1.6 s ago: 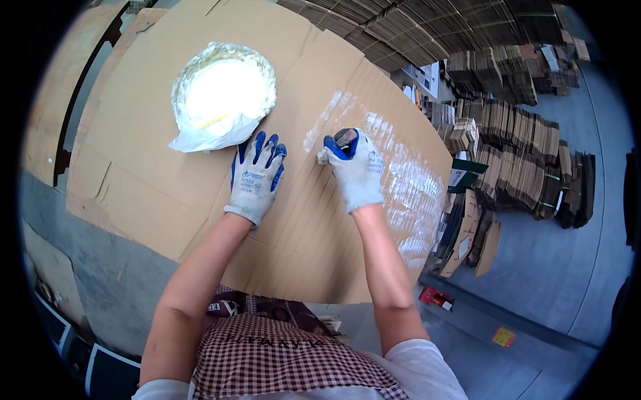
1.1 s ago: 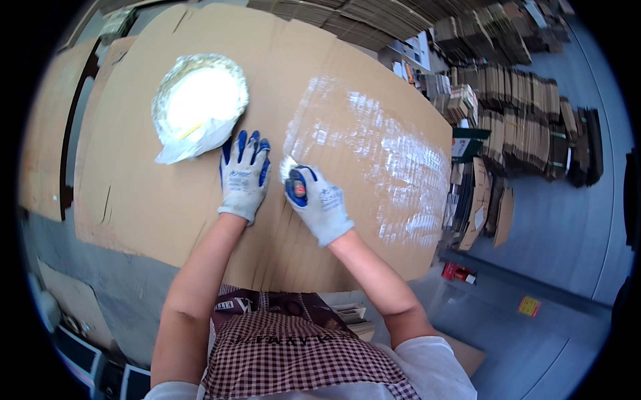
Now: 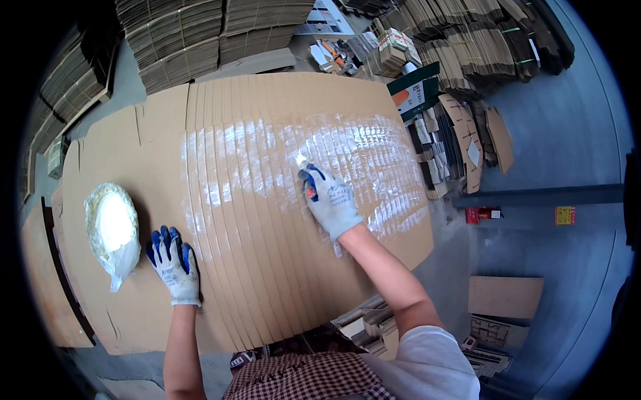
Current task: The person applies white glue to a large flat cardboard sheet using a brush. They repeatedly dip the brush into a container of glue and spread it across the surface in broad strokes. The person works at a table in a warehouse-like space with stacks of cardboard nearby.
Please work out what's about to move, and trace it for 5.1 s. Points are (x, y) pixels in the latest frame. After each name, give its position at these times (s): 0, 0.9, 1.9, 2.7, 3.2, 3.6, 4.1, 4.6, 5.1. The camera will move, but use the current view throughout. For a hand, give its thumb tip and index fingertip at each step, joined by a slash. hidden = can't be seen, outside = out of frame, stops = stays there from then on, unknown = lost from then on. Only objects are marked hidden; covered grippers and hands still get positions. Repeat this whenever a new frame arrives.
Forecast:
glue brush with red-tipped handle: (306, 175) (227, 250) (261, 161) (266, 180) (324, 217) (319, 182) (309, 184) (322, 143) (357, 144)
left hand: (181, 249)/(171, 230) (189, 248)/(177, 228) (199, 243)/(185, 224) (196, 243)/(183, 225) (203, 249)/(190, 227) (304, 282)/(307, 254) (302, 285)/(305, 258) (309, 284)/(312, 256) (327, 284)/(329, 258)
right hand: (316, 181)/(315, 163) (234, 270)/(224, 253) (262, 171)/(261, 158) (255, 190)/(263, 174) (322, 229)/(330, 210) (318, 203)/(317, 183) (309, 190)/(314, 172) (320, 151)/(326, 143) (347, 141)/(358, 128)

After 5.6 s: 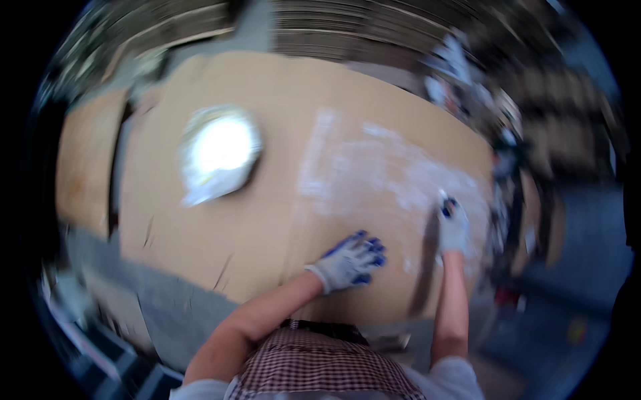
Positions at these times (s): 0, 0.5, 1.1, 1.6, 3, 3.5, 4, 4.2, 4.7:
glue brush with red-tipped handle: (446, 204) (409, 217) (426, 233) (422, 222) (412, 179) (429, 163) (414, 153) (425, 155) (428, 238)
left hand: (368, 281)/(380, 262) (353, 282)/(367, 260) (347, 277)/(364, 257) unknown
right hand: (443, 209)/(444, 203) (405, 231)/(413, 217) (416, 241)/(426, 228) (418, 230)/(427, 222) (414, 182)/(417, 175) (420, 176)/(421, 169) (410, 160)/(408, 156) (419, 165)/(419, 160) (422, 249)/(431, 237)

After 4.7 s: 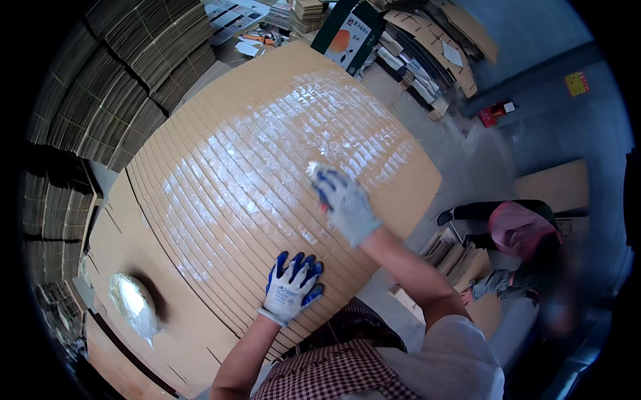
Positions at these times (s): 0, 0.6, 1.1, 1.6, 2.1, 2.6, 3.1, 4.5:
glue brush with red-tipped handle: (319, 184) (335, 159) (308, 208) (341, 187) (355, 186) (319, 205) (367, 180) (351, 214)
left hand: (318, 291)/(317, 268) (313, 291)/(314, 267) (313, 288)/(314, 266) (312, 289)/(316, 266) (313, 290)/(315, 268) (315, 289)/(317, 267) (318, 292)/(318, 267) (361, 283)/(362, 265)
right hand: (325, 198)/(320, 180) (333, 178)/(332, 166) (316, 221)/(311, 200) (344, 204)/(345, 186) (347, 198)/(351, 179) (324, 213)/(323, 192) (363, 194)/(369, 171) (353, 234)/(347, 206)

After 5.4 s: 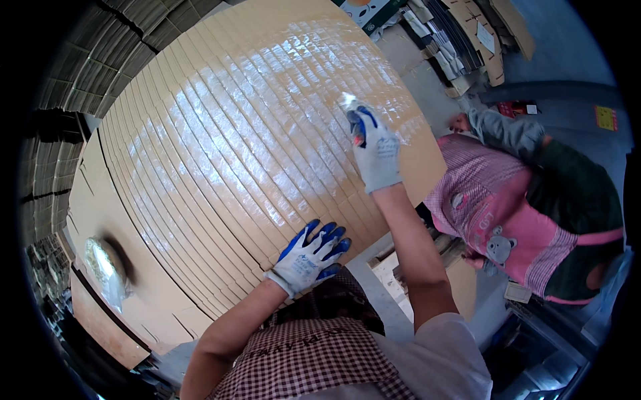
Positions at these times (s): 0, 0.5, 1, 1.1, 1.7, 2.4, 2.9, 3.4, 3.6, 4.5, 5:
glue brush with red-tipped handle: (354, 117) (316, 133) (289, 110) (317, 81) (387, 127) (406, 114) (390, 160) (422, 160) (364, 199) (359, 187) (363, 164)
left hand: (338, 271)/(347, 243) (337, 270)/(347, 243) (338, 270)/(349, 243) (338, 270)/(349, 242) (335, 270)/(346, 242) (334, 269)/(344, 242) (334, 266)/(343, 238) (335, 266)/(345, 238) (336, 264)/(345, 236) (365, 248)/(363, 224) (366, 250)/(363, 223)
right hand: (350, 146)/(348, 120) (315, 159)/(308, 130) (302, 131)/(298, 104) (323, 106)/(325, 82) (381, 142)/(390, 125) (408, 122)/(416, 110) (395, 170)/(399, 154) (419, 173)/(416, 154) (378, 211)/(369, 195) (362, 200)/(349, 187) (372, 173)/(364, 157)

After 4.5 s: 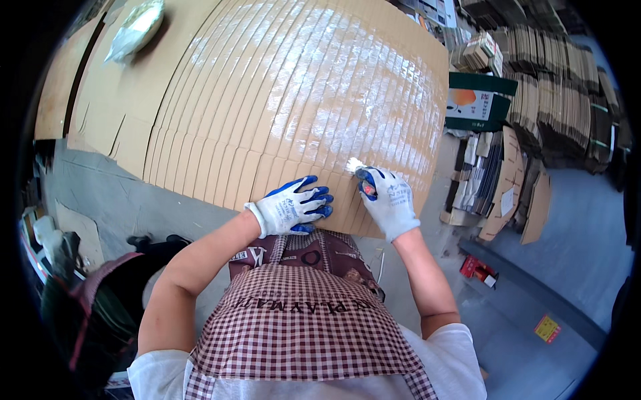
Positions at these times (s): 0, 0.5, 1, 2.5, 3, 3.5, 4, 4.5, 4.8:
glue brush with red-tipped handle: (363, 177) (377, 168) (433, 199) (433, 204) (437, 190) (447, 190) (433, 171) (442, 169) (443, 167)
left hand: (310, 233)/(328, 213) (310, 234)/(330, 212) (356, 248)/(373, 228) (349, 242)/(373, 222) (391, 254)/(405, 240) (397, 245)/(402, 230) (403, 246)/(408, 228) (403, 246)/(403, 231) (402, 248)/(405, 233)
right hand: (355, 188)/(355, 170) (377, 178)/(381, 165) (438, 201)/(440, 194) (426, 204)/(437, 204) (436, 193)/(440, 189) (442, 196)/(449, 191) (437, 183)/(443, 172) (449, 177)/(453, 166) (443, 174)/(448, 167)

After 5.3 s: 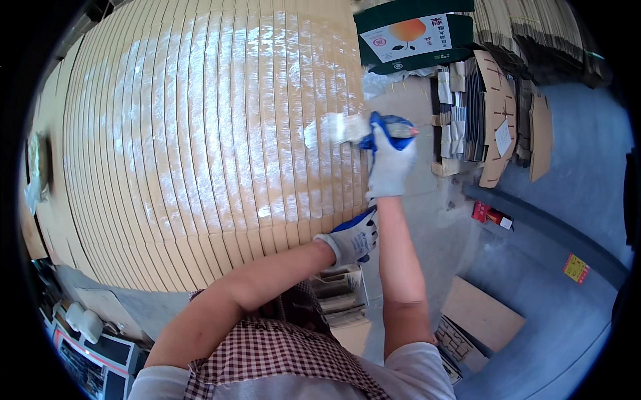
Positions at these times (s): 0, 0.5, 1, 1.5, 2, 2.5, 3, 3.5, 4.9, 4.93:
glue brush with red-tipped handle: (365, 129) (391, 94) (339, 67) (294, 33) (306, 12) (324, 46) (341, 138) (342, 151) (177, 214) (162, 213)
left hand: (371, 250)/(378, 235) (368, 256)/(365, 240) (374, 250)/(379, 236) (382, 248)/(389, 233) (379, 248)/(383, 232) (378, 253)/(379, 238) (382, 249)/(385, 236) (378, 246)/(385, 233) (86, 217)/(74, 200) (83, 213)/(72, 196)
right hand: (372, 127)/(382, 123) (385, 90)/(400, 88) (334, 62)/(356, 58) (296, 24)/(312, 24) (288, 15)/(309, 6) (315, 38)/(334, 36) (335, 143)/(350, 127) (330, 168)/(333, 146) (185, 224)/(185, 201) (167, 221)/(167, 198)

